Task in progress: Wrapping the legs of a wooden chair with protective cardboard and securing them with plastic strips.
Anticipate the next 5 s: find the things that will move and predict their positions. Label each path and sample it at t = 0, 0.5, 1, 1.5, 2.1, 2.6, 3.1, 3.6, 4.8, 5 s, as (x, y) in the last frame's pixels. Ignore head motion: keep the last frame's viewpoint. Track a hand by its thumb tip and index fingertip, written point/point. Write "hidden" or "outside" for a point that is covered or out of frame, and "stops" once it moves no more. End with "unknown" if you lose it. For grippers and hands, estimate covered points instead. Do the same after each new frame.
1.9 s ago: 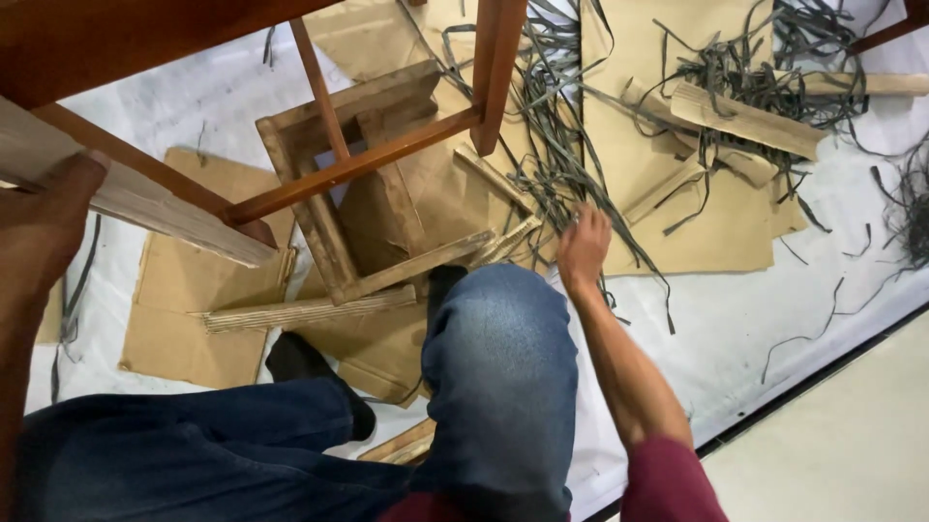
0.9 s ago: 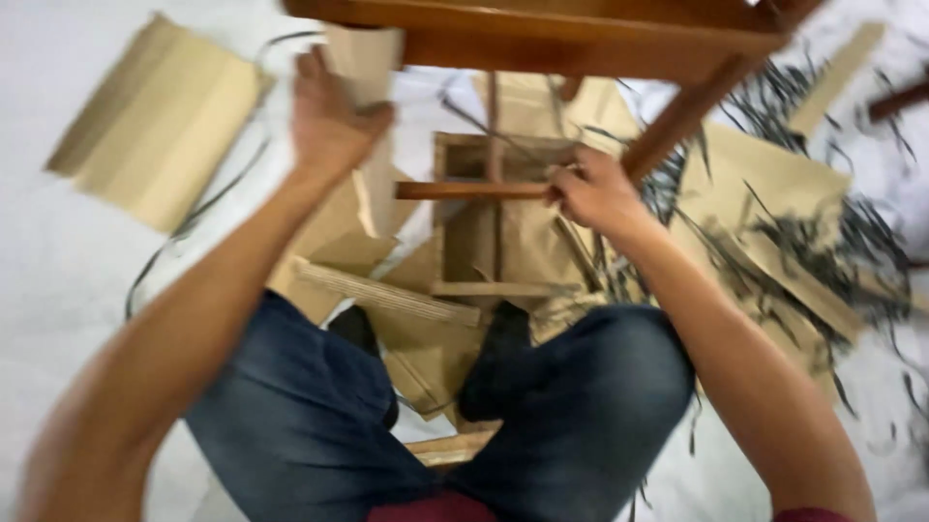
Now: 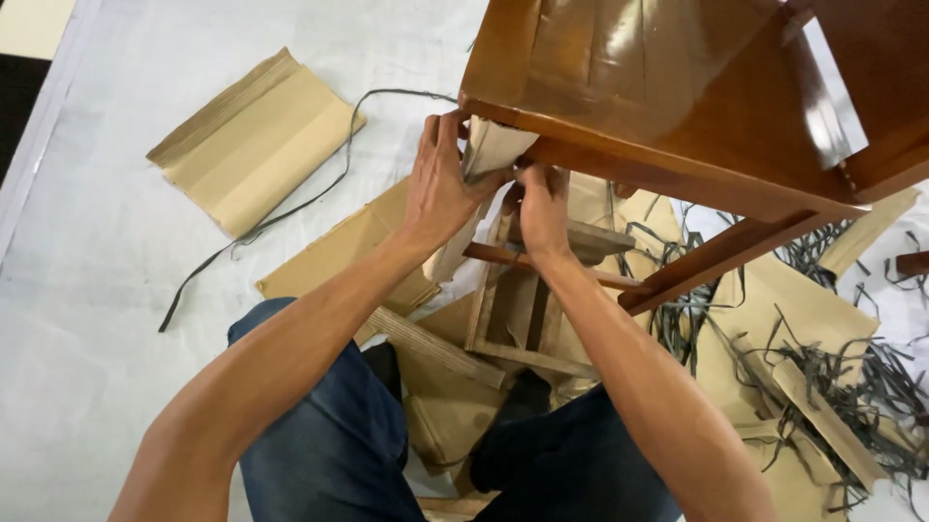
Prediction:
folded cardboard sleeve: (472, 196) (470, 200) (468, 199) (465, 199) (465, 200) (462, 201) (457, 204) (456, 201) (445, 212) (444, 219)
black plastic strip: (520, 165) (430, 96) (435, 101) (430, 118) (427, 135) (430, 140) (428, 156) (456, 160) (458, 168) (457, 182)
left hand: (505, 173)/(465, 108) (477, 162)/(452, 115) (461, 114)/(475, 126) (455, 120)/(458, 132) (456, 134)/(457, 135) (454, 140)/(448, 144) (450, 149)/(443, 150) (455, 159)/(450, 154) (452, 187)/(450, 175) (454, 195)/(452, 184)
right hand: (523, 167)/(513, 169) (480, 155)/(488, 169) (483, 158)/(493, 158) (475, 164)/(534, 134) (475, 163)/(525, 155) (485, 162)/(504, 190) (487, 172)/(496, 189) (496, 175)/(509, 165) (470, 172)/(469, 159) (463, 173)/(462, 158)

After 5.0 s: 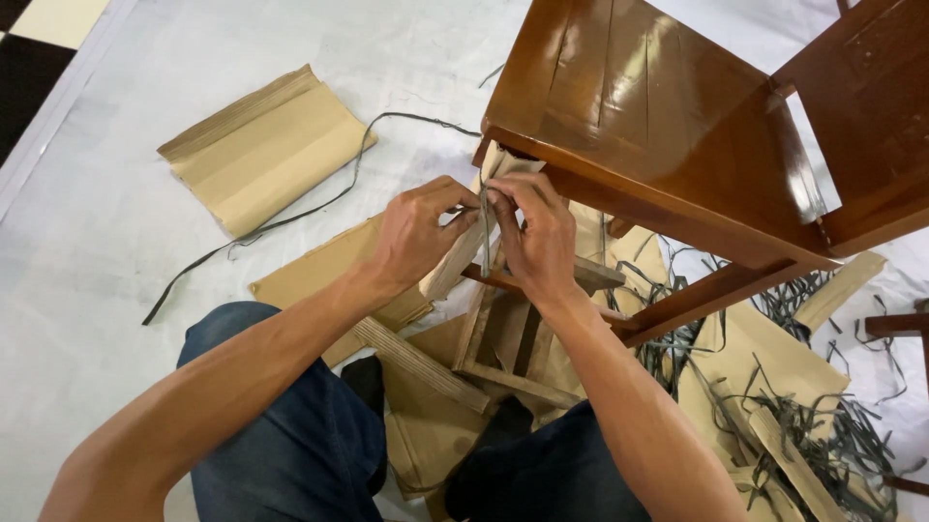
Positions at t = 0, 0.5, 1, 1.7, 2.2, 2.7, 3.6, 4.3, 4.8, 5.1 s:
black plastic strip: (483, 203) (484, 205) (474, 193) (488, 189) (491, 195) (491, 195) (489, 192) (492, 191) (499, 198) (497, 188)
left hand: (477, 215)/(477, 205) (491, 224)/(486, 213) (499, 231)/(498, 216) (472, 191)/(485, 175) (479, 214)/(493, 183) (477, 215)/(487, 187) (481, 205)/(483, 186) (487, 194)/(474, 192) (496, 186)/(498, 205) (484, 179)/(489, 191)
right hand: (491, 195)/(491, 182) (495, 196)/(492, 175) (493, 220)/(478, 183) (490, 209)/(483, 196) (496, 210)/(491, 200) (496, 209)/(489, 201) (496, 211)/(490, 200) (511, 208)/(509, 198) (498, 212)/(506, 201) (506, 201)/(517, 197)

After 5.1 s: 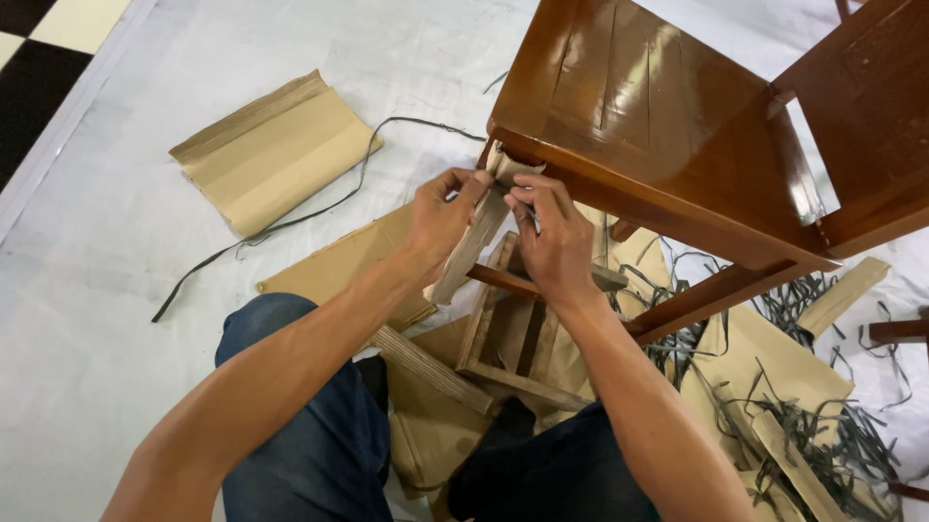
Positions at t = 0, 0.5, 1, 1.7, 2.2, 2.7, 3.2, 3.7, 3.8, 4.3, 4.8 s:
folded cardboard sleeve: (476, 229) (497, 191) stops
black plastic strip: (499, 186) (495, 175) (496, 182) (522, 202) (510, 200) (484, 192) (485, 192) (493, 205) (499, 207) (512, 207) (504, 203)
left hand: (487, 177)/(491, 190) (457, 149)/(465, 161) (458, 132)/(463, 146) (516, 213)/(507, 212) (506, 210)/(493, 212) (464, 183)/(462, 185) (438, 167)/(439, 178) (500, 229)/(495, 226) (505, 228)/(498, 224) (516, 216)/(514, 198) (492, 213)/(492, 192)
right hand: (509, 198)/(520, 195) (535, 204)/(540, 203) (539, 219)/(540, 218) (528, 208)/(534, 208) (510, 215)/(514, 200) (503, 205)/(505, 195) (504, 210)/(499, 196) (494, 210)/(494, 192) (495, 216)/(492, 192) (508, 220)/(507, 192) (502, 211)/(500, 202)

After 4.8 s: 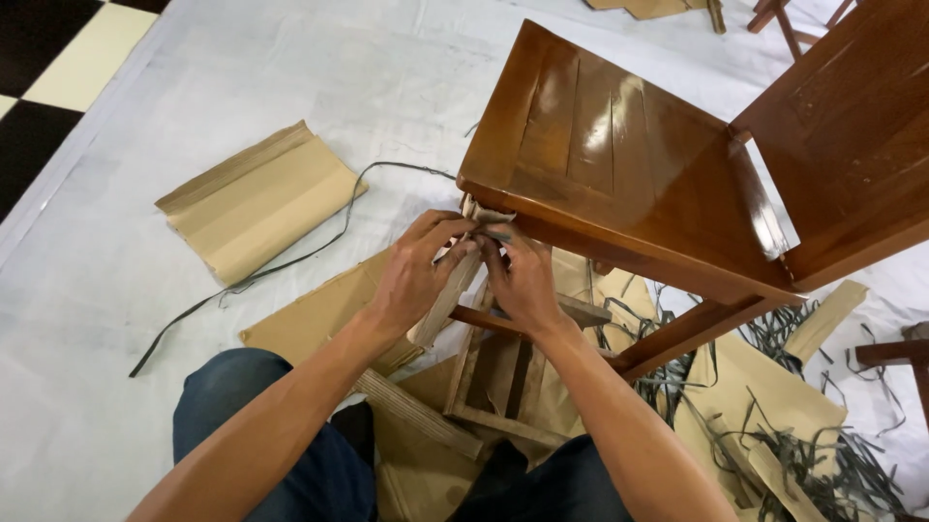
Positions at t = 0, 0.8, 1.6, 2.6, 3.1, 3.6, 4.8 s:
black plastic strip: (483, 232) (481, 227) (478, 222) (473, 215) (476, 220) (468, 204) (471, 215)
left hand: (472, 242)/(471, 222) (464, 240)/(469, 223) (469, 234)/(469, 223) (466, 228)/(465, 219) (470, 231)/(468, 220) (445, 216)/(432, 209) (470, 227)/(467, 220)
right hand: (483, 240)/(480, 231) (482, 231)/(483, 227) (488, 221)/(494, 211) (481, 237)/(487, 221) (483, 235)/(482, 225) (484, 220)/(481, 222) (485, 226)/(480, 231)

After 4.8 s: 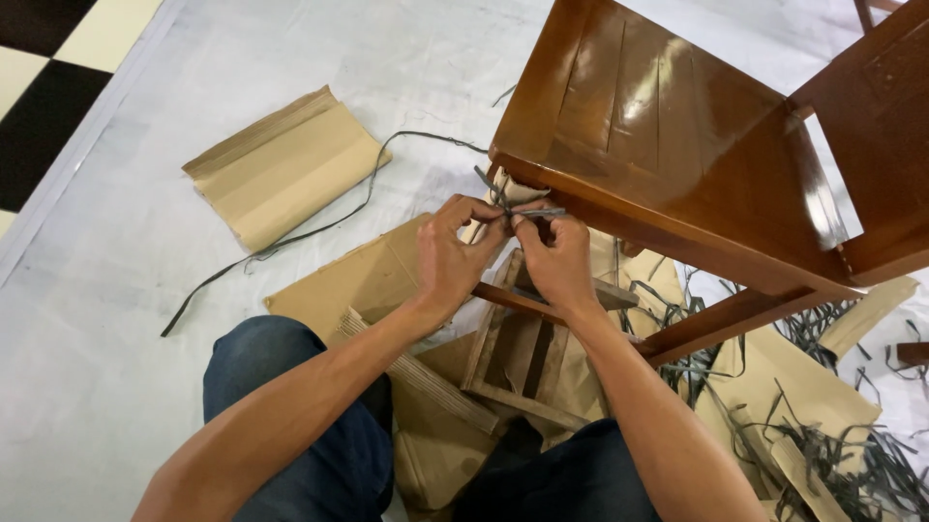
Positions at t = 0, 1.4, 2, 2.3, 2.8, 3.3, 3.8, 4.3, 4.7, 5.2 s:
folded cardboard sleeve: (493, 235) (493, 235) (493, 235) (493, 235) (493, 235) (470, 265) (466, 263) (464, 252) (468, 241) (468, 241)
black plastic strip: hidden hidden hidden hidden hidden hidden (631, 421) (596, 441) (504, 487) (443, 461)
left hand: (502, 221)/(499, 213) (503, 226)/(494, 222) (479, 209)/(470, 203) (471, 208)/(468, 195) (441, 258)/(435, 213) (458, 280)/(450, 234) (457, 256)/(447, 220) (454, 279)/(434, 236) (430, 395)/(406, 369) (455, 431)/(467, 418)
right hand: (518, 220)/(512, 225) (525, 202)/(528, 213) (545, 203)/(545, 209) (560, 199)/(555, 206) (577, 281)/(573, 278) (661, 391)/(661, 386) (639, 416)/(637, 408) (606, 428)/(605, 419) (505, 491)/(509, 475) (453, 518)/(454, 501)

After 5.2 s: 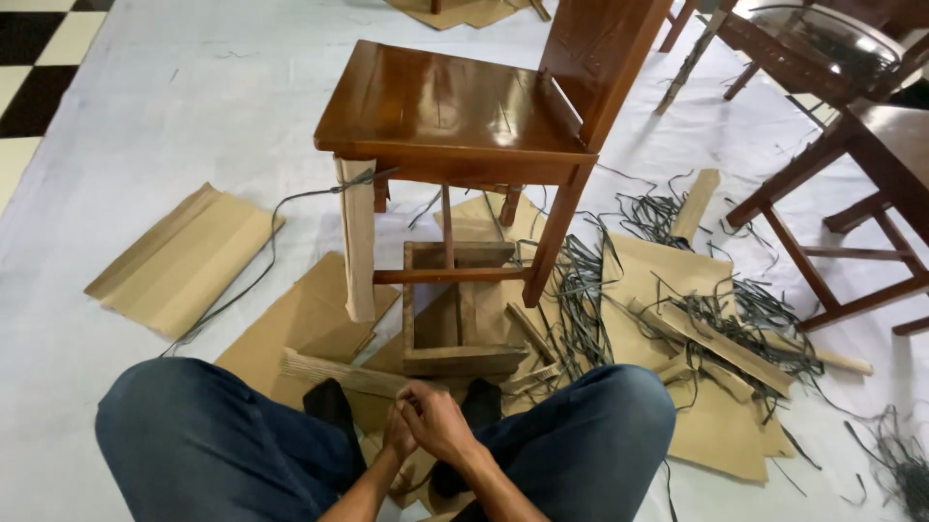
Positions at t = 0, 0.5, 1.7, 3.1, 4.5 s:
black plastic strip: (402, 403) (405, 389) (408, 394) (436, 462) (408, 473)
tangled bunch of black plastic strips: (711, 313) (711, 313) (711, 313) (711, 313) (687, 318)
left hand: (416, 397)/(425, 387) (441, 413)/(433, 389) (408, 452)/(403, 432) (426, 440)/(427, 436) (399, 438)/(401, 441)
right hand: (401, 404)/(401, 396) (403, 386)/(404, 381) (400, 396)/(402, 388) (617, 299)/(615, 295) (676, 332)/(684, 336)

